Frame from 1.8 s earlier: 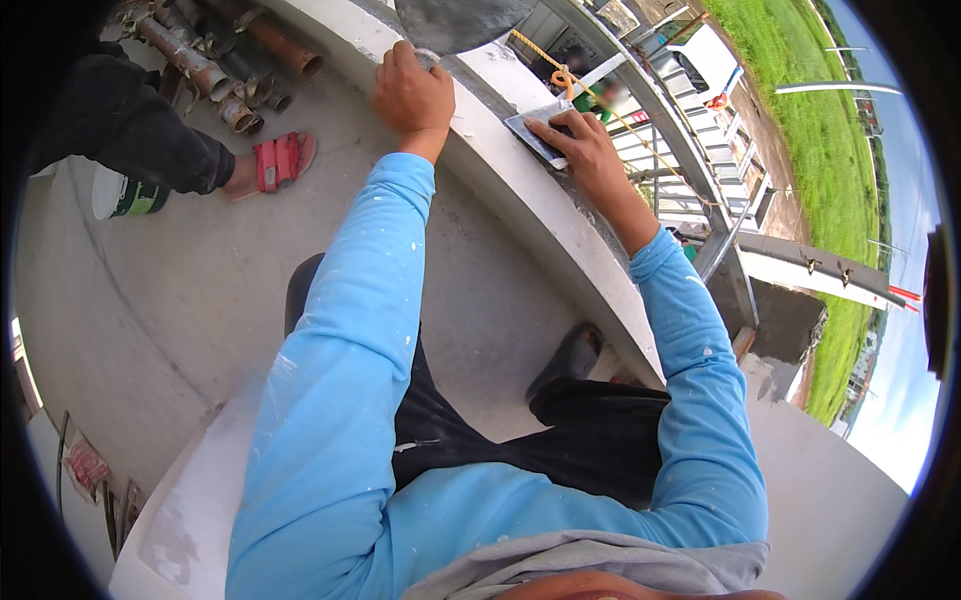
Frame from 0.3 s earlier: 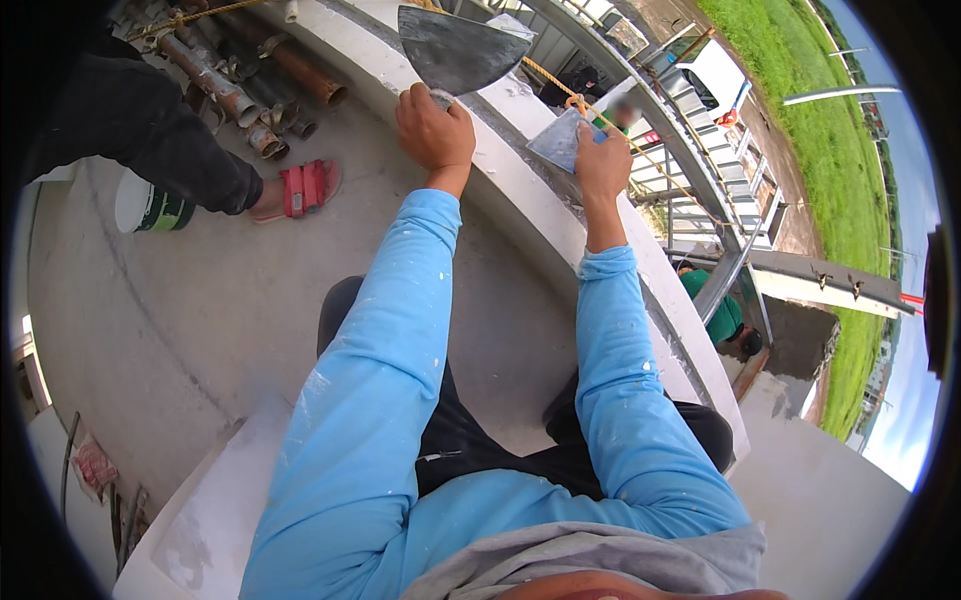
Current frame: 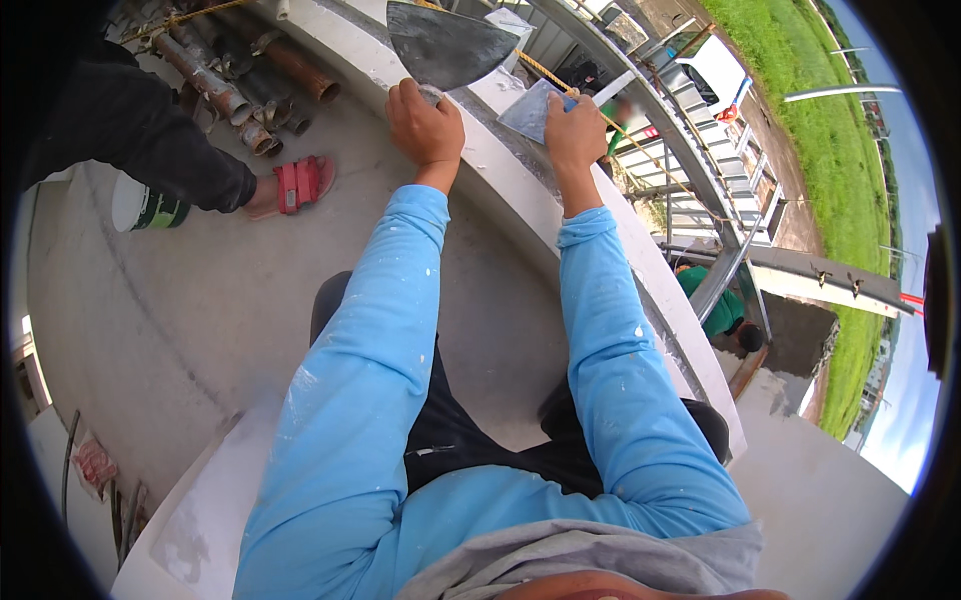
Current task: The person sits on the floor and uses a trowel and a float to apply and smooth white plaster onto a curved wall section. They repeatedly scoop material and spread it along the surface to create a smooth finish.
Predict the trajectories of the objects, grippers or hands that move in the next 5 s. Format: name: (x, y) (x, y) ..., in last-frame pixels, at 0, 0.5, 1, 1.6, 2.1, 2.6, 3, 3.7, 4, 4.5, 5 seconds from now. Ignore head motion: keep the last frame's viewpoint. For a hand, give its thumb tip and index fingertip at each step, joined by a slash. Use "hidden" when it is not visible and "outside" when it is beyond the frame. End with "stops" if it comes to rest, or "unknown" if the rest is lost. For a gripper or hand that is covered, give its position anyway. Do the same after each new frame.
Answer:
wide dark metal putty knife: (446, 52) (445, 55) (448, 54) (452, 51) (444, 54) (446, 55) (436, 54) (438, 49) (398, 54) (403, 57) (396, 64)
small rectangular steel scraper with blue grip: (536, 112) (549, 137) (538, 122) (530, 106) (525, 106) (537, 125) (513, 95) (648, 283) (599, 197) (503, 82) (490, 80)
left hand: (439, 94)/(418, 86) (437, 95)/(419, 87) (439, 96)/(419, 87) (437, 99)/(422, 88) (437, 96)/(418, 88) (437, 100)/(421, 88) (433, 96)/(416, 86) (439, 88)/(414, 82) (424, 87)/(403, 90) (424, 92)/(403, 90) (419, 96)/(399, 94)
right hand: (559, 100)/(580, 108) (563, 113)/(584, 124) (552, 98)/(571, 107) (543, 86)/(562, 98) (538, 85)/(557, 97) (546, 100)/(567, 107) (533, 85)/(552, 93) (662, 306)/(641, 281) (628, 221)/(590, 195) (536, 91)/(490, 79) (522, 86)/(475, 77)

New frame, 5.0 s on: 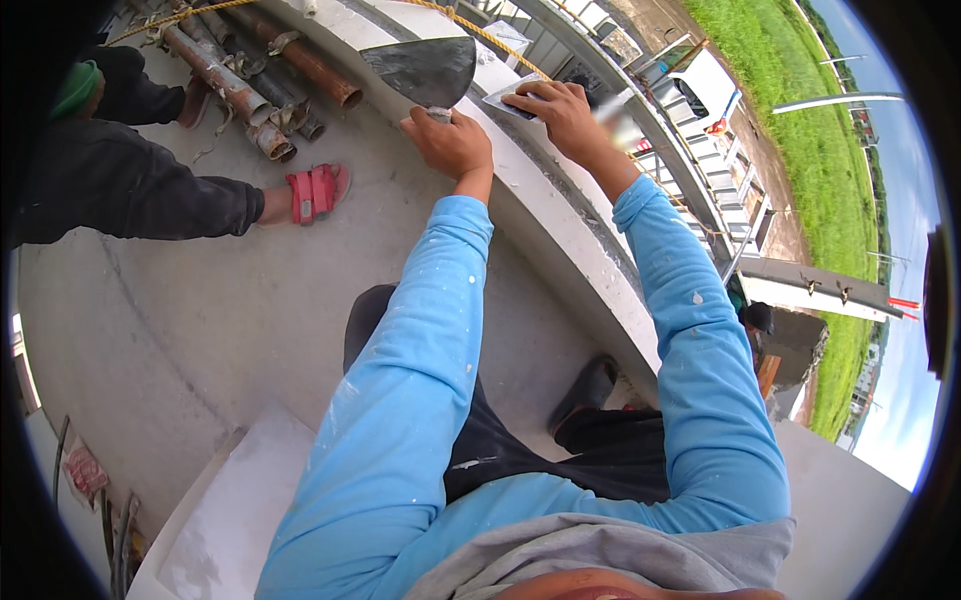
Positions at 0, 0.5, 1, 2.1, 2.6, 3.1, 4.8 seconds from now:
wide dark metal putty knife: (428, 76) (418, 79) (416, 78) (396, 70) (532, 34) (502, 59) (513, 78)
small rectangular steel scraper with blue grip: (518, 99) (486, 83) (485, 31) (687, 384) (733, 368) (731, 375) hidden
left hand: (450, 110)/(429, 107) (444, 115)/(421, 110) (441, 110)/(421, 109) (425, 104)/(401, 103) (516, 70)/(497, 51) (488, 83)/(483, 71) (505, 96)/(505, 84)
right hand: (547, 107)/(504, 95) (510, 88)/(471, 78) (473, 50)/(435, 41) (700, 404)/(703, 373) (734, 368)/(744, 353) (728, 380)/(740, 363) unknown

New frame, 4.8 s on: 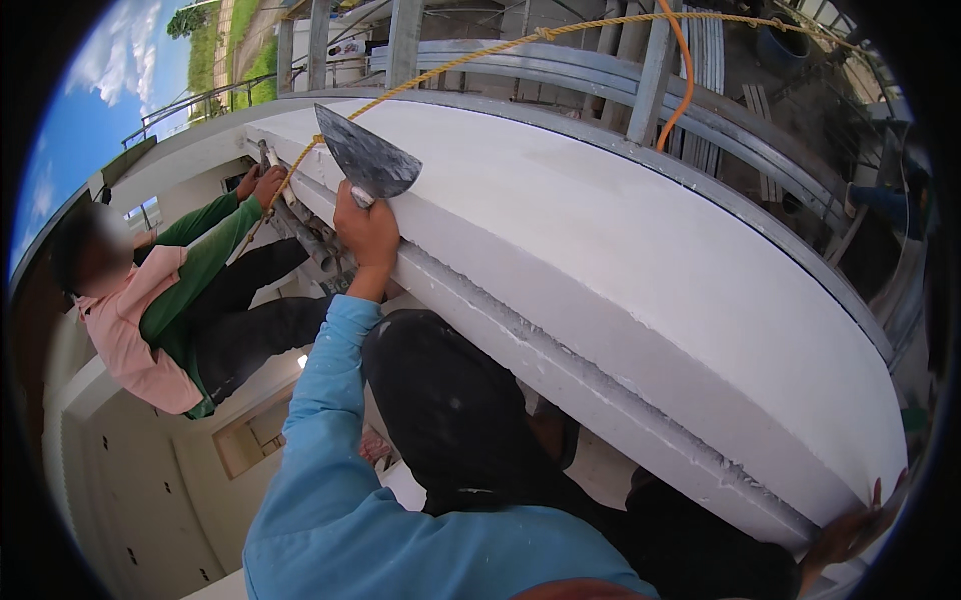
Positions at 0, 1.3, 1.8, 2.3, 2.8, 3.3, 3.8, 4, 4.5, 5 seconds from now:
wide dark metal putty knife: (368, 162) (405, 136) (404, 136) (403, 134) (400, 134) (409, 126) (413, 118) (407, 122) (394, 109) (385, 108)
small rectangular steel scraper with blue grip: hidden (887, 489) (885, 493) (885, 495) (887, 491) (902, 468) (898, 477) (896, 477) (510, 518) (556, 435)
left hand: (373, 190)/(368, 176) (390, 174)/(380, 166) (388, 173)/(381, 169) (388, 170)/(379, 169) (386, 170)/(377, 166) (395, 169)/(384, 160) (401, 166)/(387, 153) (396, 163)/(384, 150) (390, 152)/(375, 137) (388, 150)/(370, 134)

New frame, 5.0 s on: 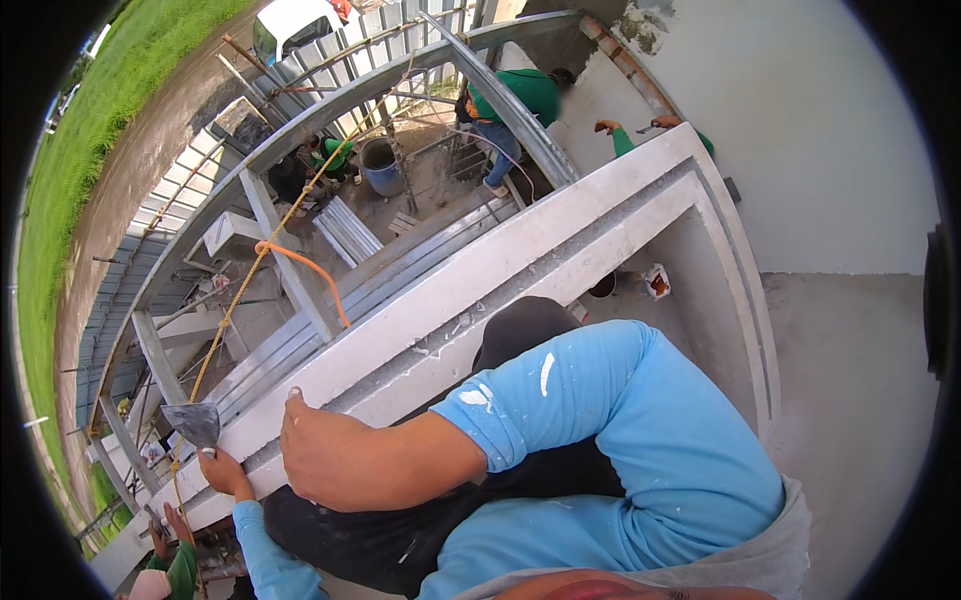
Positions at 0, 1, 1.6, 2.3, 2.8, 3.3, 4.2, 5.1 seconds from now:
small rectangular steel scraper with blue grip: (294, 408) (300, 485) (316, 496) (328, 505) stops
right hand: (320, 483)/(312, 451) (324, 497)/(312, 478) (339, 483)/(302, 480) (351, 493)/(312, 493) stops

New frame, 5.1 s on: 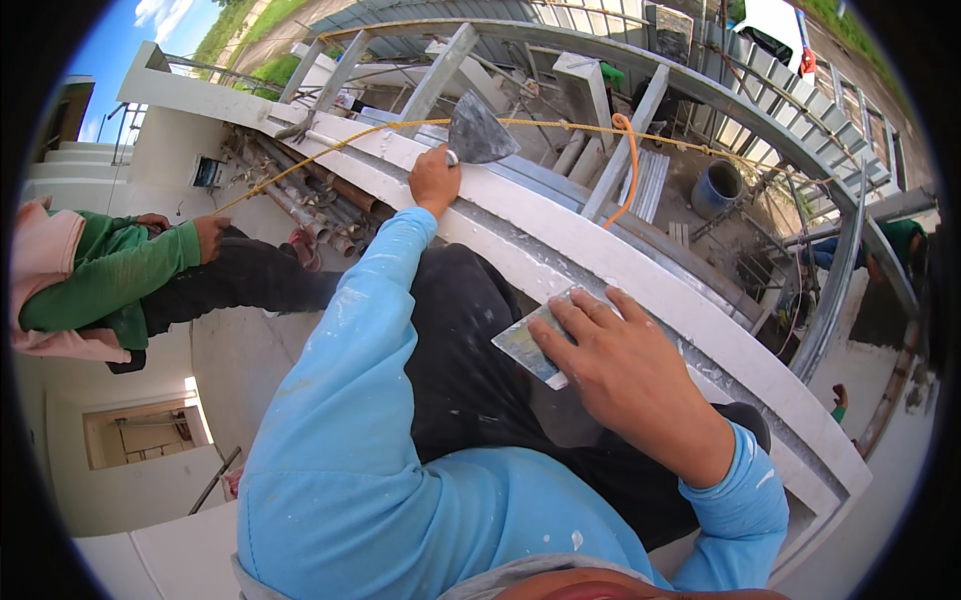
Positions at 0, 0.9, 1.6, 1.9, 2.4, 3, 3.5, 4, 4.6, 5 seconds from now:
wide dark metal putty knife: (476, 133) hidden (462, 132) stops
right hand: (575, 359)/(553, 317) (548, 359)/(559, 339) (545, 360)/(560, 341) (548, 368)/(550, 335) (547, 366)/(549, 333) (549, 368)/(551, 334) (534, 361)/(544, 337) stops

